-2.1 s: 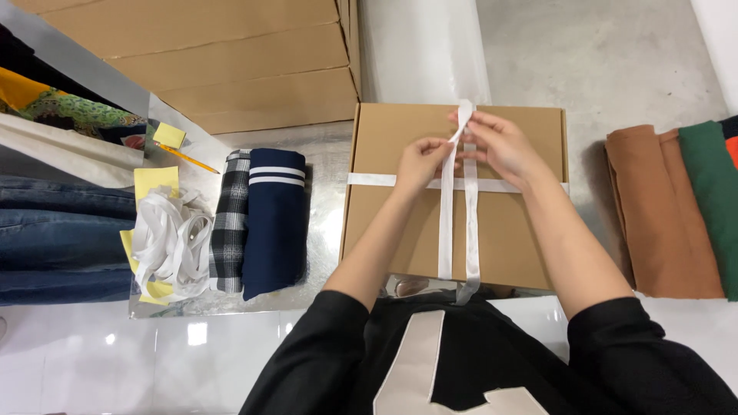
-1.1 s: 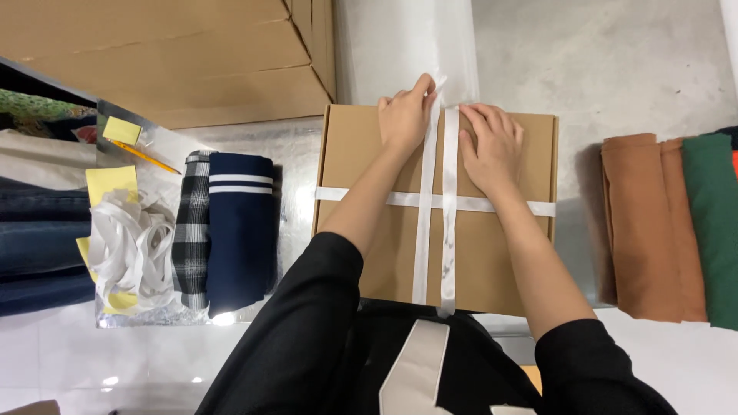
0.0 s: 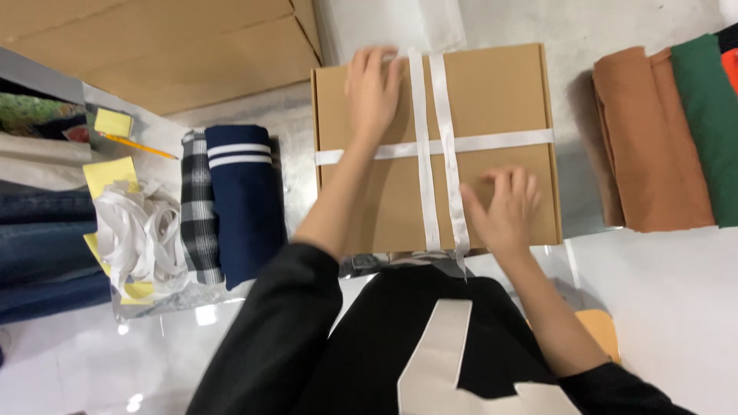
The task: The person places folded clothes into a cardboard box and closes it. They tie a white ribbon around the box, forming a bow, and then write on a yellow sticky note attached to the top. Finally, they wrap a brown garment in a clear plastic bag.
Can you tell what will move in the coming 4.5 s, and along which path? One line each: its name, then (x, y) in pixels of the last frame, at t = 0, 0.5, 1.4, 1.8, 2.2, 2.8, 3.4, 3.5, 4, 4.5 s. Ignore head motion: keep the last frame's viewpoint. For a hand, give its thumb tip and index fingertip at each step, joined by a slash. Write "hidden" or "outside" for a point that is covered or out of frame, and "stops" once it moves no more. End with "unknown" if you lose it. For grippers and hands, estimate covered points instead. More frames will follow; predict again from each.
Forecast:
white ribbon: (435, 148) (438, 152) (420, 149) (424, 149) (423, 149) (431, 146) (424, 166) (423, 165) (426, 164) (417, 165)
left hand: (395, 62)/(395, 55) (421, 170)/(409, 139) (420, 166)/(406, 138) (423, 168)/(412, 144) (420, 166)/(413, 150) (445, 176)/(440, 173) (425, 203)/(421, 188) (423, 204)/(398, 182) (427, 210)/(414, 191) (423, 228)/(419, 219)
right hand: (462, 188)/(484, 181) (458, 190)/(456, 196) (452, 53)/(447, 65) (450, 78)/(446, 82) (446, 72)/(443, 74) (436, 115)/(441, 120) (434, 228)/(429, 222) (431, 242)/(440, 266) (445, 278)/(441, 283) (408, 154)/(404, 146)

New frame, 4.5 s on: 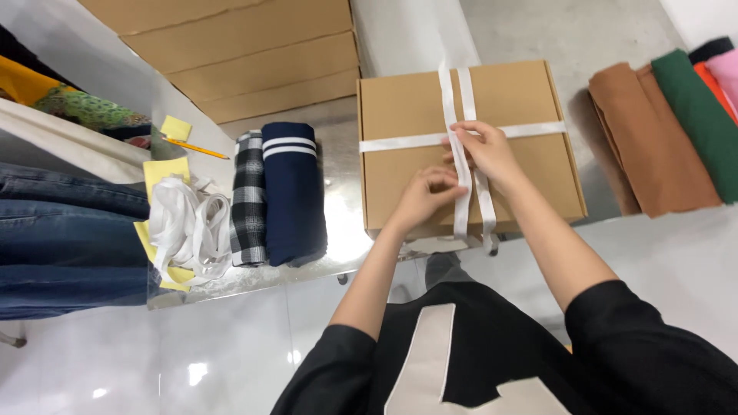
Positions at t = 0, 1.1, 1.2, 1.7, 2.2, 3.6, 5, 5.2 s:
left hand: (468, 192)/(463, 186) (458, 177)/(461, 162) (457, 173)/(458, 157) (450, 125)/(442, 122) (455, 115)/(453, 114) (480, 135)/(479, 140) (468, 143)/(467, 139) (445, 141)/(454, 126)
right hand: (452, 130)/(447, 126) (475, 190)/(458, 186) (474, 185)/(457, 181) (467, 149)/(453, 148) (467, 145)/(457, 138) (454, 63)/(461, 74) (478, 47)/(472, 54) (514, 63)/(510, 74)

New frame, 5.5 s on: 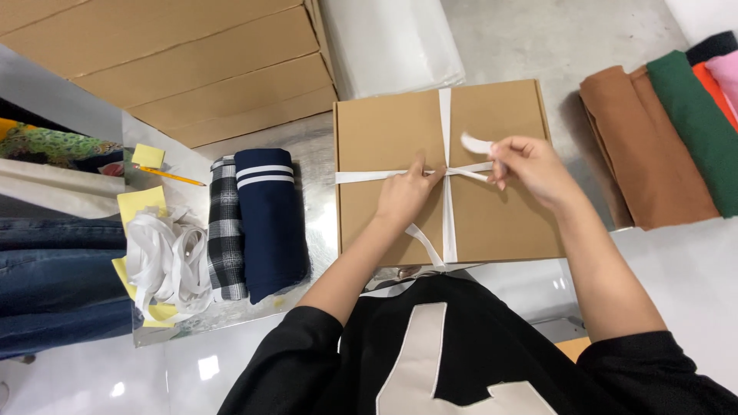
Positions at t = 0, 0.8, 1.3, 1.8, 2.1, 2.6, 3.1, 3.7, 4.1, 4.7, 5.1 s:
white ribbon: (449, 172) (446, 174) (441, 185) (433, 207) (435, 206) (440, 216) (437, 214) (436, 214) (437, 217) (437, 216) (443, 216)
left hand: (419, 183)/(441, 173) (420, 187)/(439, 176) (422, 196)/(409, 196) (427, 196)/(423, 203) (441, 175)/(438, 186) (445, 207)/(446, 208) (444, 212)/(453, 199) (452, 214)/(457, 200) (444, 215)/(442, 203) (449, 229)/(449, 230) (447, 220)/(446, 228)
right hand: (493, 149)/(488, 154) (469, 187)/(476, 185) (474, 211)/(471, 214) (477, 219)/(473, 230) (464, 182)/(459, 208) (458, 204)/(449, 219) (445, 212)/(437, 201) (445, 219)/(433, 200) (449, 222)/(466, 211) (464, 216)/(473, 202) (461, 208)/(456, 198)

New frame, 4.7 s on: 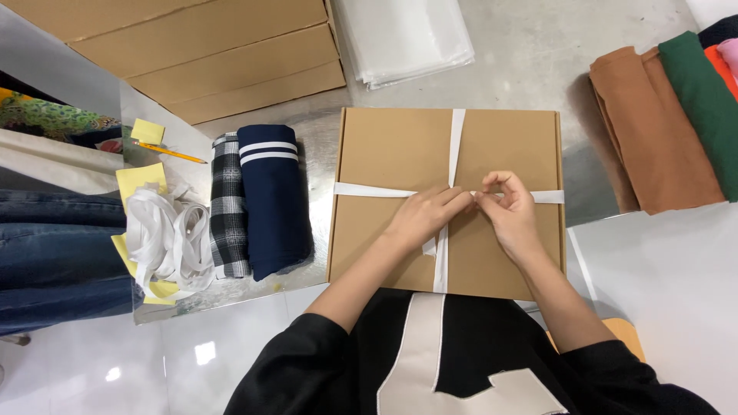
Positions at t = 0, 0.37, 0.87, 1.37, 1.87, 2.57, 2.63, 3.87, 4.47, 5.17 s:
white ribbon: (450, 194) (460, 194) (462, 192) (456, 190) (457, 194) (461, 192) (461, 191) (465, 188) (461, 189) (454, 192)
left hand: (463, 206)/(463, 207) (461, 197)/(459, 205) (460, 201)/(458, 206) (444, 198)/(444, 195) (441, 226)/(439, 221) (431, 176)/(412, 154) (434, 183)/(414, 156) (440, 190)/(446, 176) (439, 192)/(442, 174) (409, 218)/(411, 208)
right hand: (477, 195)/(487, 180) (474, 187)/(469, 177) (471, 191)/(474, 178) (484, 190)/(489, 178) (492, 153)/(498, 139) (507, 192)/(511, 186) (495, 211)/(503, 200) (462, 193)/(461, 183) (452, 195)/(456, 185) (451, 193)/(453, 185)

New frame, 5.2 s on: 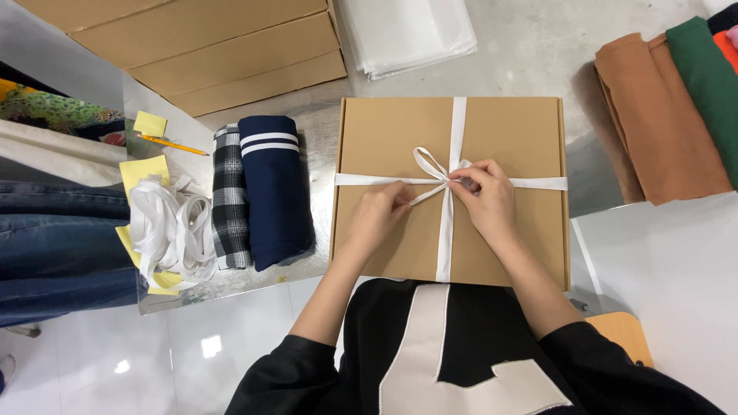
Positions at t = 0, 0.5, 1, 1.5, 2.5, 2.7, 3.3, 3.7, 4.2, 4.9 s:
flat cardboard box: (451, 188) (451, 188) (451, 188) (451, 188) (451, 188) (451, 188) (451, 189) (455, 156) (456, 130) (456, 127)
white ribbon: (449, 181) (453, 179) (454, 180) (453, 180) (455, 184) (455, 183) (458, 121) stops
left hand: (408, 210)/(410, 200) (450, 188)/(452, 179) (449, 187)/(450, 181) (442, 173)/(428, 160) (423, 172)/(419, 173) (418, 169)/(418, 170) (337, 200)/(342, 187) (350, 178)/(338, 157) (403, 136)/(384, 113) (396, 170)/(379, 147)
right hand: (450, 185)/(452, 177) (460, 192)/(472, 179) (475, 215)/(479, 211) (468, 170)/(488, 165) (481, 176)/(482, 178) (482, 174)/(487, 174) (535, 223)/(558, 203) (554, 170)/(576, 152) (556, 128)/(587, 94) (524, 127)/(545, 87)

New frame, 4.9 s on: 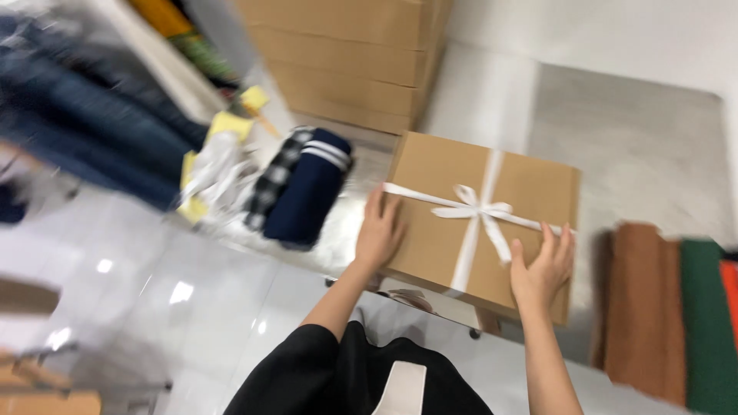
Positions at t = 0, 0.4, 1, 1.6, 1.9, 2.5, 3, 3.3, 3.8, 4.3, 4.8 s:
yellow pencil: (261, 118) (261, 118) (261, 118) (261, 115) (262, 115) (250, 105) (251, 102) (274, 93) (453, 158) (601, 157) (587, 136)
yellow sticky note: (231, 124) (231, 124) (231, 124) (231, 124) (233, 122) (230, 119) (223, 110) (211, 87) (406, 149) (519, 194) (524, 185)
left hand: (403, 222)/(399, 198) (304, 220)/(302, 212) (163, 198)/(163, 191) (203, 132)/(202, 128) (217, 127)/(213, 125) (217, 128)/(207, 124) (209, 116)/(209, 111) (209, 86)/(200, 71) (393, 146)/(406, 134) (531, 168)/(526, 169) (530, 171)/(534, 164)
right hand: (515, 243)/(544, 222) (366, 195)/(367, 181) (247, 142)/(244, 131) (270, 133)/(277, 130) (274, 129)/(280, 130) (261, 123)/(266, 126) (260, 117)/(267, 120) (263, 124)/(272, 119) (400, 173)/(405, 166) (546, 162)/(547, 163) (546, 144)/(546, 141)

